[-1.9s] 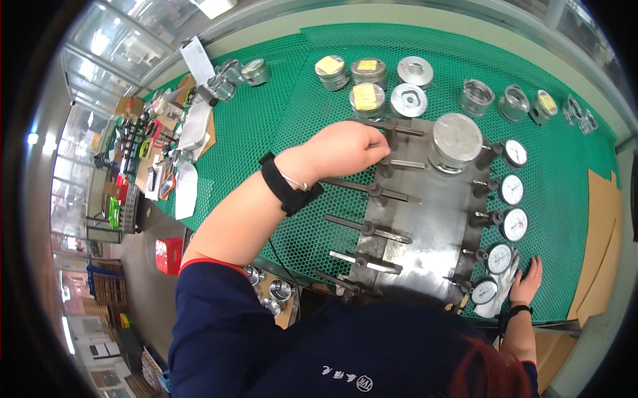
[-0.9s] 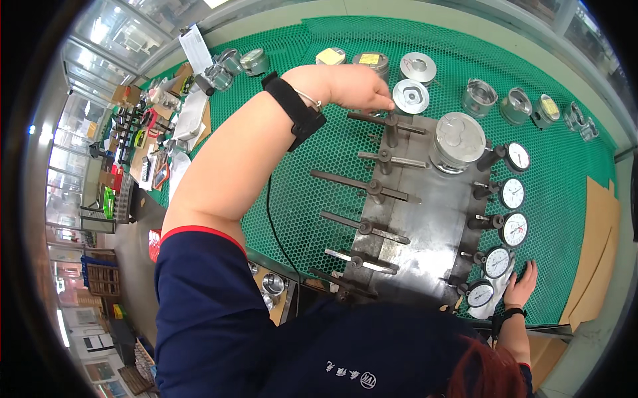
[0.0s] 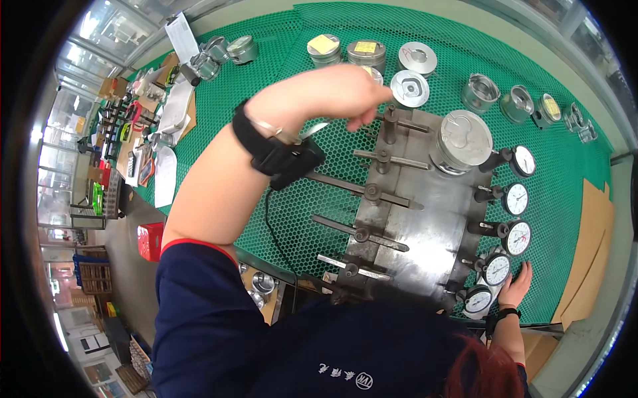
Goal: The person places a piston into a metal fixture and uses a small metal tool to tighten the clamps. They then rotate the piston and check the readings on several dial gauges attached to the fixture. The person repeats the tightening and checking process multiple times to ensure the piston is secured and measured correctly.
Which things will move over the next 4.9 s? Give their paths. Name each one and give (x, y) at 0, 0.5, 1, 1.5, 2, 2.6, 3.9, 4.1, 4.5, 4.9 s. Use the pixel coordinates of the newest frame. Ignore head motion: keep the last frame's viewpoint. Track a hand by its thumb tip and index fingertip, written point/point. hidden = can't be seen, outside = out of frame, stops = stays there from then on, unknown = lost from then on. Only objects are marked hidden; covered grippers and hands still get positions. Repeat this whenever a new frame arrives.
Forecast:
L-shaped metal hex key: (317, 128) (311, 95) (322, 99) (311, 102) (307, 99) (372, 90) (330, 79) (330, 74) (346, 79) (346, 79)
left hand: (398, 97)/(363, 121) (284, 78)/(293, 80) (296, 83)/(304, 84) (291, 88)/(298, 88) (287, 84)/(295, 85) (380, 80)/(368, 97) (320, 49)/(343, 30) (298, 51)/(310, 31) (464, 155)/(445, 94) (456, 163)/(448, 102)

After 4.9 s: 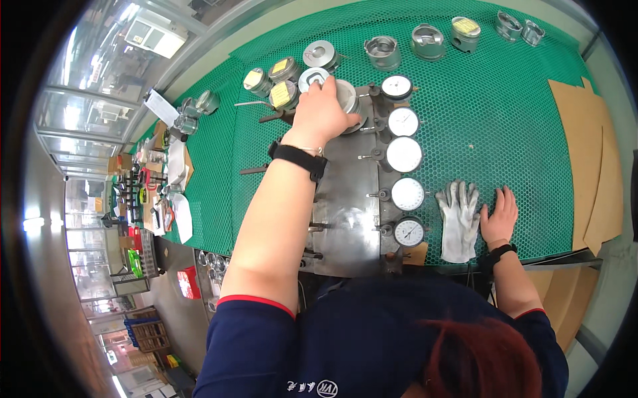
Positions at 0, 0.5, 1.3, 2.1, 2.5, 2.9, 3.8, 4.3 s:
L-shaped metal hex key: (254, 102) (254, 102) hidden (260, 117) (336, 77) (366, 80) (359, 77) (362, 73)
left hand: (354, 121)/(328, 79) (351, 126)/(330, 78) (296, 80)/(283, 57) (258, 126)/(264, 122) (313, 100)/(326, 84) (342, 103)/(355, 86) (342, 101)/(347, 86) (342, 99)/(348, 80)

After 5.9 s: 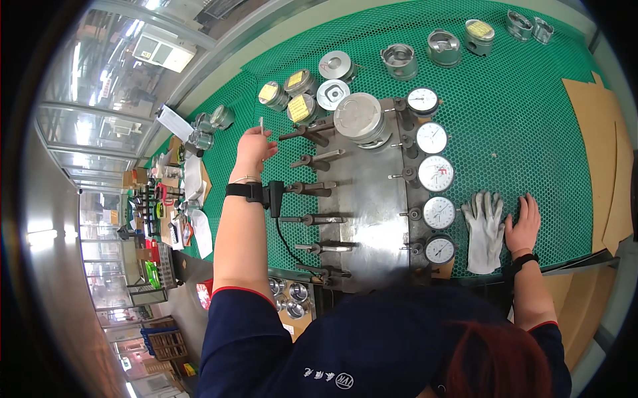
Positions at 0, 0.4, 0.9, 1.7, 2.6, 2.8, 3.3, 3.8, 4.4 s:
L-shaped metal hex key: (262, 129) (276, 107) (287, 122) (280, 160) (274, 123) stops
left hand: (265, 134)/(266, 128) (270, 109)/(270, 114) (281, 118)/(282, 123) (290, 122)/(297, 132) (258, 121)/(257, 99) (332, 124)/(322, 86) (379, 139)/(348, 98) (382, 132)/(350, 91) (382, 132)/(352, 91)

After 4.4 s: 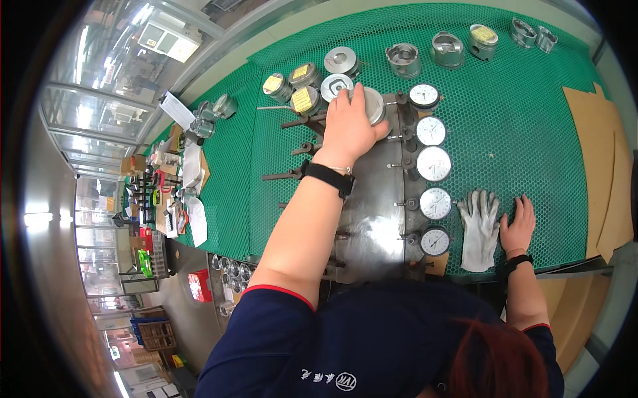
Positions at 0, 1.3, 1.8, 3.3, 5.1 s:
L-shaped metal hex key: (275, 107) (275, 107) (275, 113) (273, 135) (296, 116)
left hand: (383, 126)/(356, 84) (383, 124)/(354, 83) (262, 115)/(253, 112) (275, 137)/(280, 124) (287, 112)/(293, 118)

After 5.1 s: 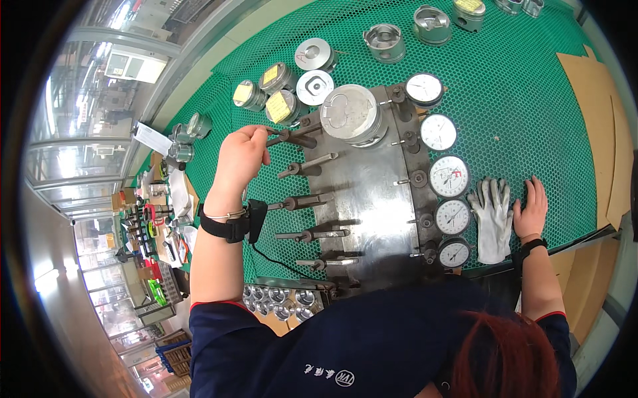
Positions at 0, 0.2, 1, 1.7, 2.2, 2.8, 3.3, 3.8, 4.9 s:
L-shaped metal hex key: (273, 132) (275, 128) (255, 182) (261, 180) (250, 183) (256, 126) (245, 128) stops
left hand: (262, 131)/(270, 134) (271, 128)/(277, 131) (273, 128)/(276, 137) (268, 128)/(277, 139) (273, 133)/(275, 146) (239, 120)/(231, 97) (366, 128)/(332, 83) (373, 135)/(334, 95) (376, 129)/(340, 86)

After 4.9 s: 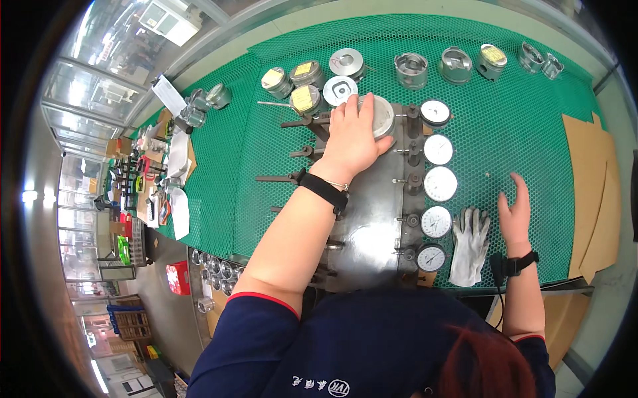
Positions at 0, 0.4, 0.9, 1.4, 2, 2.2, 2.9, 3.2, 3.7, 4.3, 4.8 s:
right hand: (504, 195)/(514, 175) (452, 133)/(461, 102) (424, 126)/(444, 98) (425, 125)/(443, 100) (428, 126)/(440, 100) stops

